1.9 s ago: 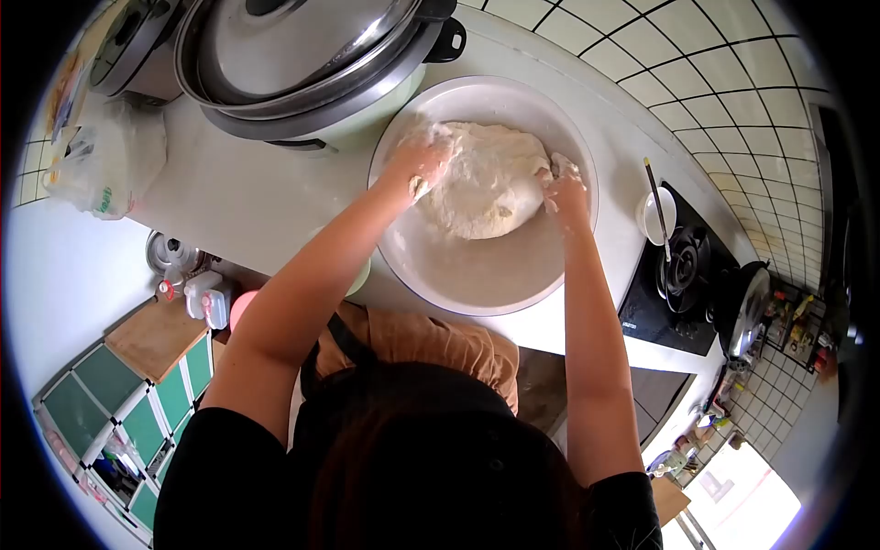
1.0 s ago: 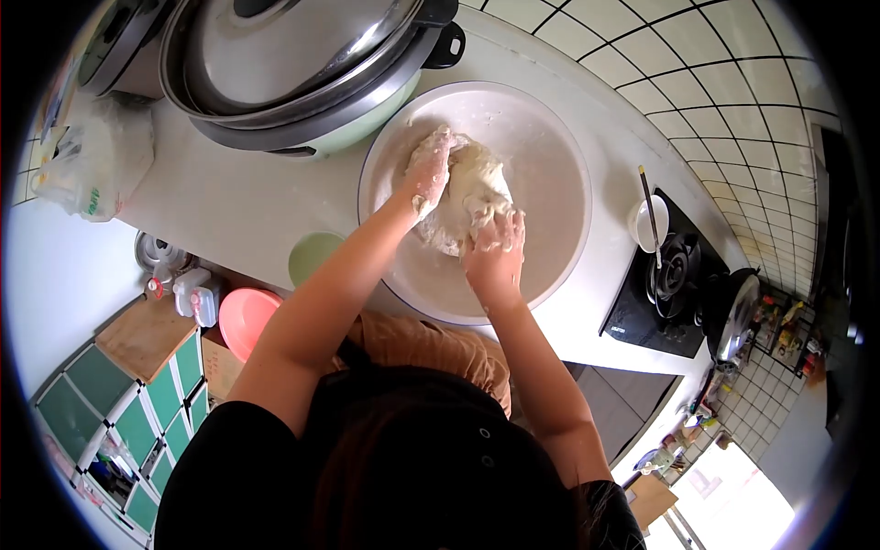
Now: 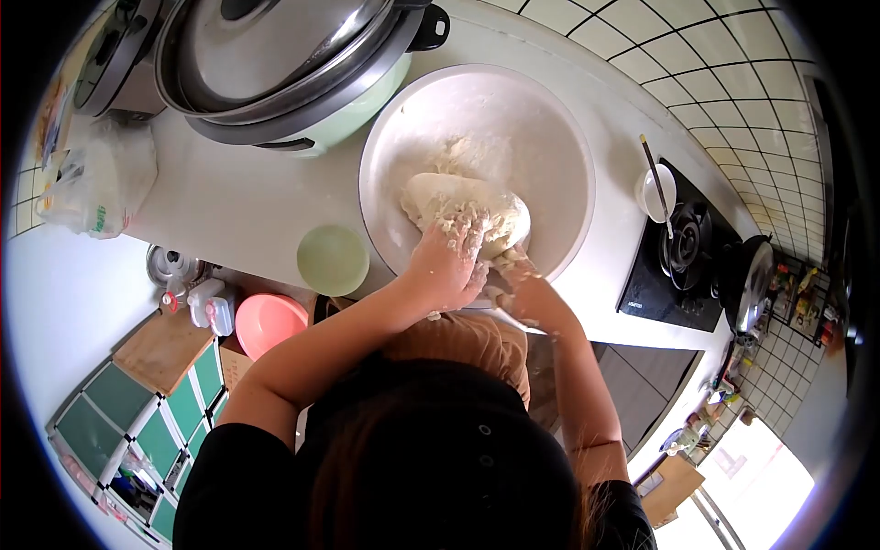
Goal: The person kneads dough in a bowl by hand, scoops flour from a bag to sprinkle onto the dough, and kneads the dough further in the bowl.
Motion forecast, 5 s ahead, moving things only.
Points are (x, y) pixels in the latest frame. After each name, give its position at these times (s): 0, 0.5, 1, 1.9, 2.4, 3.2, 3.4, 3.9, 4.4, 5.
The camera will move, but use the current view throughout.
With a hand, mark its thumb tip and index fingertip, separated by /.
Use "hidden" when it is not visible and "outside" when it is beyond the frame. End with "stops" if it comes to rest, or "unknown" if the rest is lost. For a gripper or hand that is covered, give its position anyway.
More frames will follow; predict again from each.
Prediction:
lump of white dough: (466, 210) (465, 212) (464, 196) (486, 201) (493, 202) (514, 189) (515, 193) (516, 187) (516, 188) (508, 209)
left hand: (483, 266)/(481, 211) (454, 245)/(458, 201) (452, 189)/(424, 169) (525, 262)/(525, 233) (458, 198)/(438, 207) (505, 167)/(512, 178) (554, 169)/(536, 184) (508, 127)/(496, 114) (447, 239)/(456, 194) (503, 183)/(487, 151)
right hand: (494, 290)/(494, 254) (477, 274)/(485, 245) (486, 218)/(487, 208) (546, 211)/(544, 178) (541, 201)/(534, 174) (545, 207)/(541, 176) (518, 209)/(540, 176) (544, 181)/(539, 174) (542, 174)/(539, 178) (528, 227)/(544, 184)

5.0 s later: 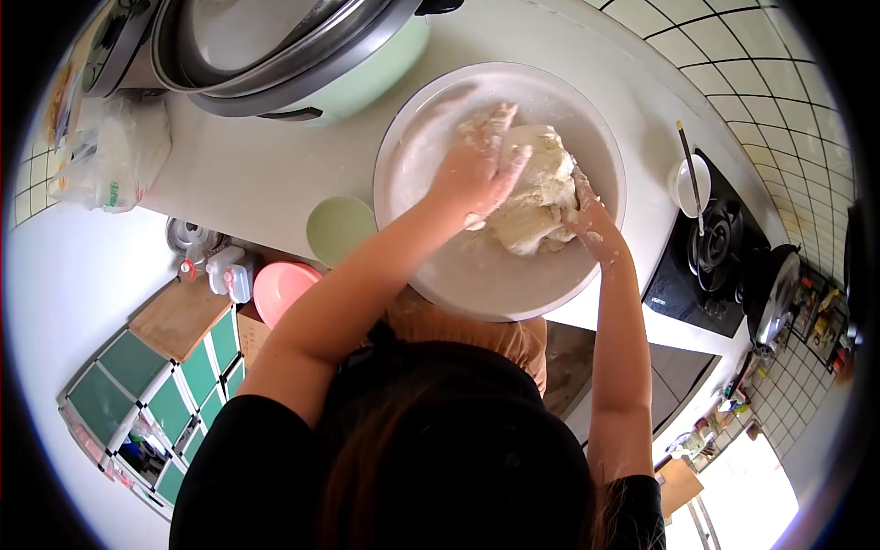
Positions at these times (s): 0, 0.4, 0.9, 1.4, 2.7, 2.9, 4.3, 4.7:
lump of white dough: (532, 188) (531, 193) (529, 191) (507, 216) (511, 216) (506, 218) (521, 239) (553, 159)
left hand: (526, 160)/(511, 125) (514, 142)/(484, 84) (458, 152)/(466, 129) (453, 157)/(450, 142) (475, 150)/(470, 141) (519, 162)/(499, 145) (488, 258)/(507, 199) (537, 179)/(550, 116)
right hand: (552, 210)/(572, 164) (549, 245)/(564, 186) (560, 171)/(574, 134) (471, 259)/(462, 246) (609, 268)/(597, 249) (561, 267)/(544, 254) (552, 278)/(569, 245) (601, 211)/(610, 171)

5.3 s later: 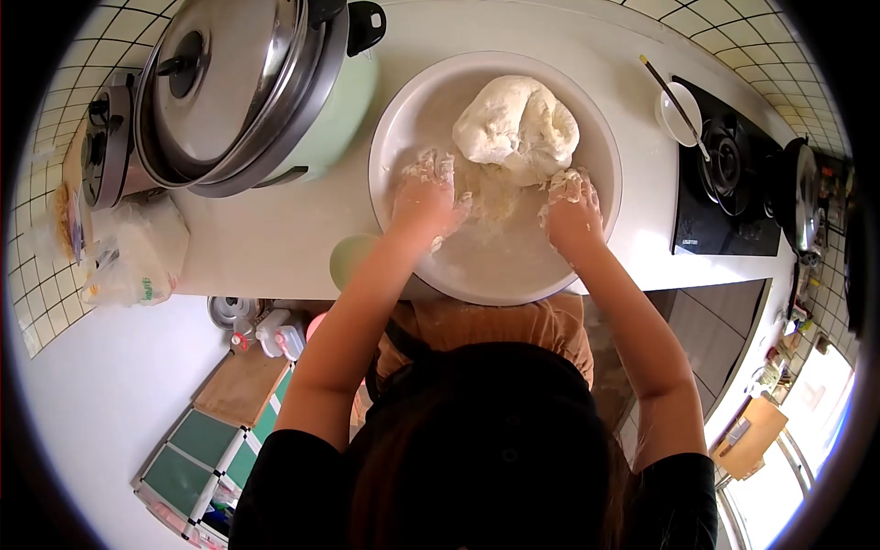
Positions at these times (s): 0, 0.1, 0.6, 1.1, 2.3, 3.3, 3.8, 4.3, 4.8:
lump of white dough: (516, 129) (516, 129) (516, 129) (513, 138) (514, 147) (509, 145) stops
left hand: (466, 201)/(443, 156) (477, 211)/(453, 157) (461, 214)/(463, 186) (459, 205)/(455, 187) (455, 200)/(462, 172) (483, 209)/(493, 174) (504, 202)/(506, 159) (508, 195)/(508, 153) (495, 235)/(494, 210)
right hand: (546, 206)/(561, 183) (537, 214)/(554, 189) (495, 228)/(514, 196) (495, 227)/(495, 212) (504, 262)/(502, 245) (510, 195)/(511, 179) (532, 224)/(531, 187) (535, 161)/(529, 174) (501, 172)/(498, 167)

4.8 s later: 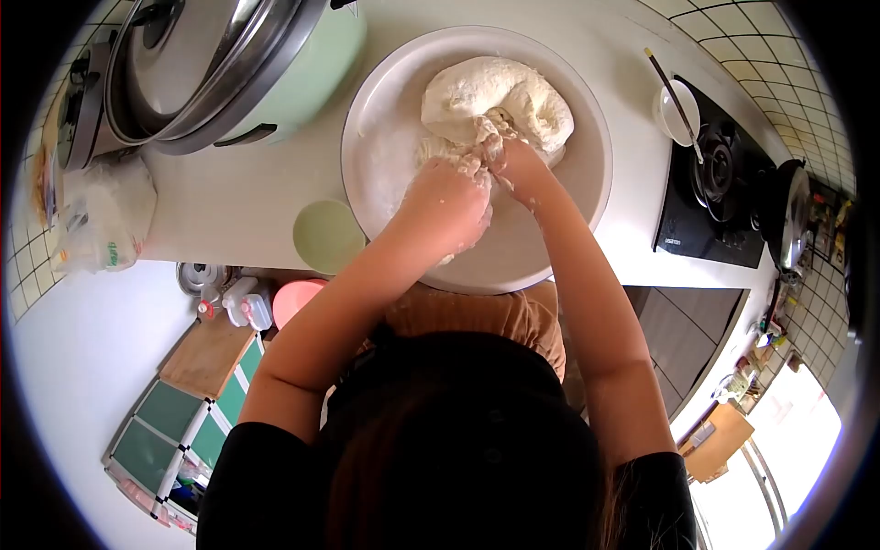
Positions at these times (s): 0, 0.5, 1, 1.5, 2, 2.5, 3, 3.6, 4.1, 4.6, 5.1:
left hand: (471, 212)/(472, 186) (492, 166)/(489, 125) (457, 191)/(453, 169) (403, 160)/(404, 178) (402, 166)/(405, 175) (406, 169)/(398, 190) (415, 173)/(404, 190) (438, 210)/(451, 158) (452, 188)/(457, 175) (457, 182)/(459, 171) (450, 190)/(455, 179)
right hand: (484, 147)/(481, 141) (569, 135)/(555, 118) (490, 173)/(495, 169) (465, 202)/(463, 174) (434, 180)/(429, 173) (482, 207)/(492, 191) (478, 195)/(488, 185) (484, 205)/(500, 181) (478, 185)/(483, 179) (492, 205)/(491, 202) (474, 196)/(483, 184)

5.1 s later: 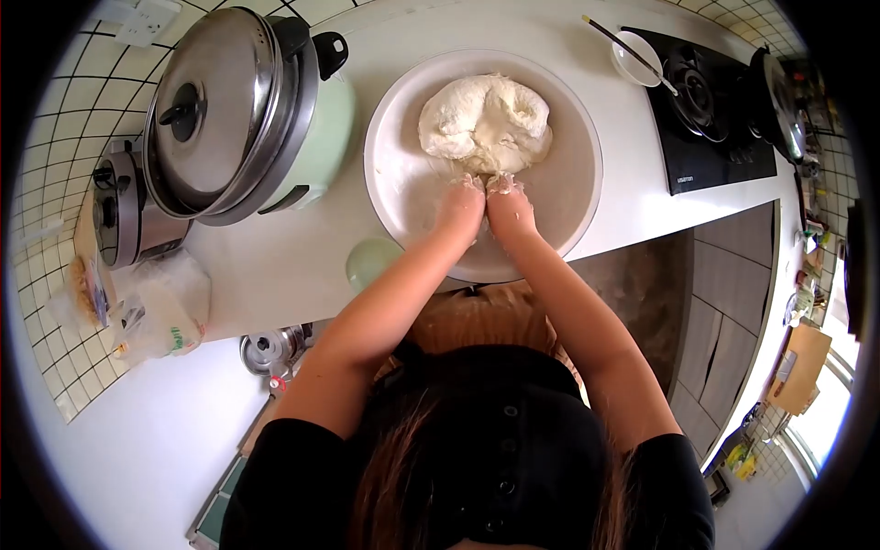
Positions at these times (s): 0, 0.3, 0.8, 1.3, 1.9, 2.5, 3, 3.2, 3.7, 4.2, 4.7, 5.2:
left hand: (470, 203)/(470, 193) (459, 204)/(457, 198) (476, 158)/(473, 156) (490, 132)/(482, 136) (479, 139)/(478, 140) (509, 156)/(509, 145) (515, 141)/(520, 124) (524, 156)/(522, 136) (467, 148)/(474, 143) (515, 179)/(509, 166) (507, 167)/(503, 141) (518, 185)/(517, 159)
right hand: (491, 201)/(496, 189) (515, 208)/(504, 197) (498, 151)/(490, 130) (530, 128)/(514, 119) (592, 121)/(527, 117) (581, 115)/(529, 98) (570, 105)/(530, 107) (559, 114)/(519, 110) (617, 112)/(575, 99) (587, 129)/(530, 136) (603, 124)/(570, 170) (547, 130)/(525, 171)

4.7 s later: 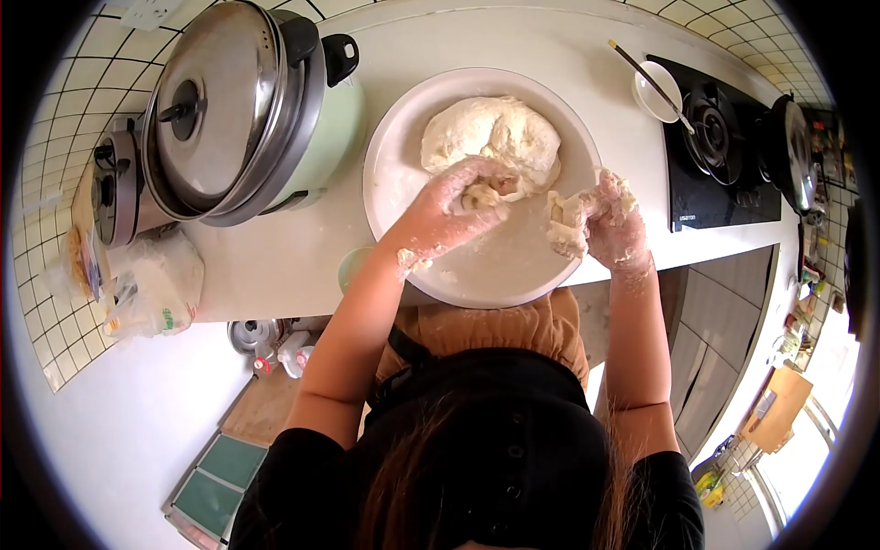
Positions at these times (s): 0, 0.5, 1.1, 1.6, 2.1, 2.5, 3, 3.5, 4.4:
left hand: (508, 210)/(508, 178) (517, 226)/(520, 197) (509, 203)/(510, 185) (471, 179)/(481, 175) (497, 191)/(530, 188) (417, 146)/(504, 165) (424, 148)/(516, 165) (404, 156)/(492, 116) (361, 150)/(451, 101)
right hand: (614, 176)/(572, 219) (555, 171)/(526, 212) (560, 168)/(518, 182) (612, 154)/(567, 163) (506, 228)/(503, 183) (571, 171)/(565, 142) (568, 157)/(540, 149) (506, 194)/(493, 187) (504, 212)/(511, 161)

